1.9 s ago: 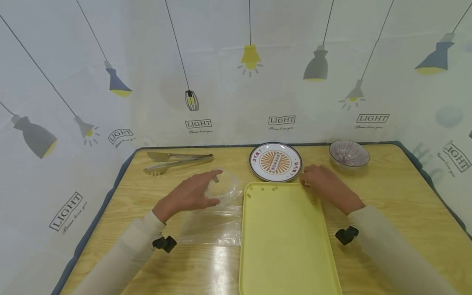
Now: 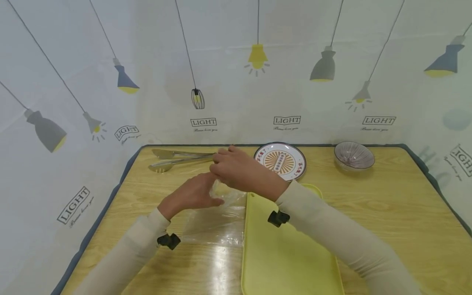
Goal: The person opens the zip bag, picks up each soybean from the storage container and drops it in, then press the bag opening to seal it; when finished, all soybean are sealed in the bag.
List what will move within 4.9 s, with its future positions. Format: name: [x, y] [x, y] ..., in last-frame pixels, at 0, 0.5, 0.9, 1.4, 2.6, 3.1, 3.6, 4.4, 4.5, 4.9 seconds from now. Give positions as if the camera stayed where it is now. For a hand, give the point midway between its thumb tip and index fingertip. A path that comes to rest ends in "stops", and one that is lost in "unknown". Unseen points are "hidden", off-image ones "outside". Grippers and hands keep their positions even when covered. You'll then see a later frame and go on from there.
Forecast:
right hand: [221, 176] [225, 176] [243, 173] [292, 184] [317, 194] [313, 190] [293, 182] [232, 175] [228, 176] [225, 178]

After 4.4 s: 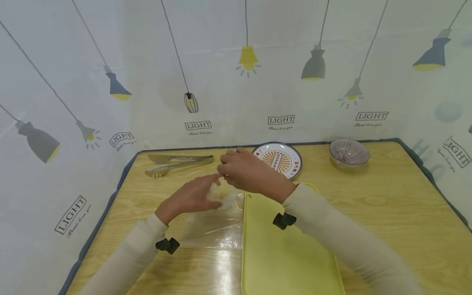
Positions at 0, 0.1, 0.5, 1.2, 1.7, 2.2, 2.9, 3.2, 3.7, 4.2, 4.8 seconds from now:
right hand: [227, 176] [223, 178] [220, 180] [248, 174] [293, 183] [311, 195] [311, 196] [312, 195] [307, 192] [286, 183] [257, 177]

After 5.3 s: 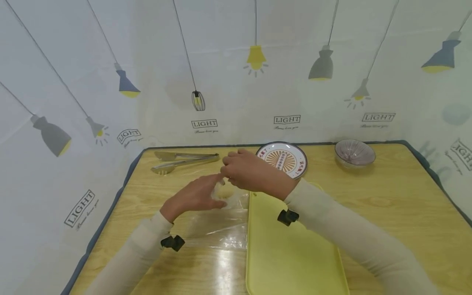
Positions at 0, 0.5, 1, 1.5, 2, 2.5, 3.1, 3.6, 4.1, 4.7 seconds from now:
soybean: [320, 199] [320, 199] [320, 199] [320, 199] [320, 199] [319, 199] [304, 191] hidden hidden hidden
right hand: [230, 178] [221, 182] [231, 180] [284, 179] [316, 195] [319, 197] [302, 190] [274, 178] [245, 176] [233, 172]

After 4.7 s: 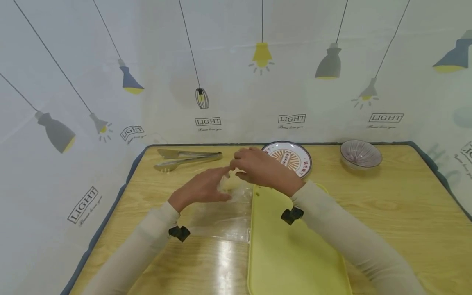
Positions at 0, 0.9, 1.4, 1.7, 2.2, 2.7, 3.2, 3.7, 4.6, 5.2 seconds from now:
soybean: [286, 186] [286, 186] [286, 185] [285, 185] [287, 184] [272, 177] hidden hidden hidden hidden
right hand: [237, 172] [283, 183] [284, 184] [283, 184] [286, 181] [270, 174] [241, 169] [241, 168] [281, 183] [282, 186]

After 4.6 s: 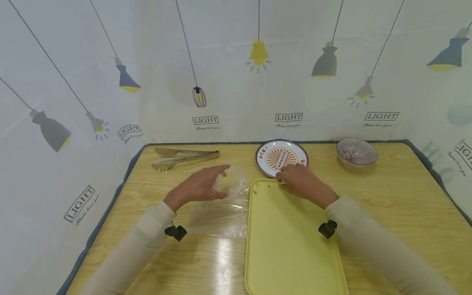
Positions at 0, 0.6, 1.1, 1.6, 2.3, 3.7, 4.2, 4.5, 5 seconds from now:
soybean: [281, 184] [280, 186] [280, 185] [274, 178] hidden hidden hidden hidden hidden
right hand: [278, 182] [280, 185] [278, 184] [272, 174] [244, 166] [245, 170] [271, 183] [270, 183] [266, 181]

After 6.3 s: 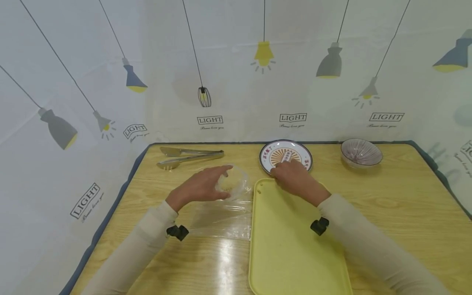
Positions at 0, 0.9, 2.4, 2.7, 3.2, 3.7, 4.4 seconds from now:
soybean: [261, 184] [261, 184] [261, 184] [261, 184] [260, 182] [261, 181] [269, 173]
right hand: [276, 176] [256, 168] [252, 173] [261, 178] [262, 180] [265, 180] [270, 169]

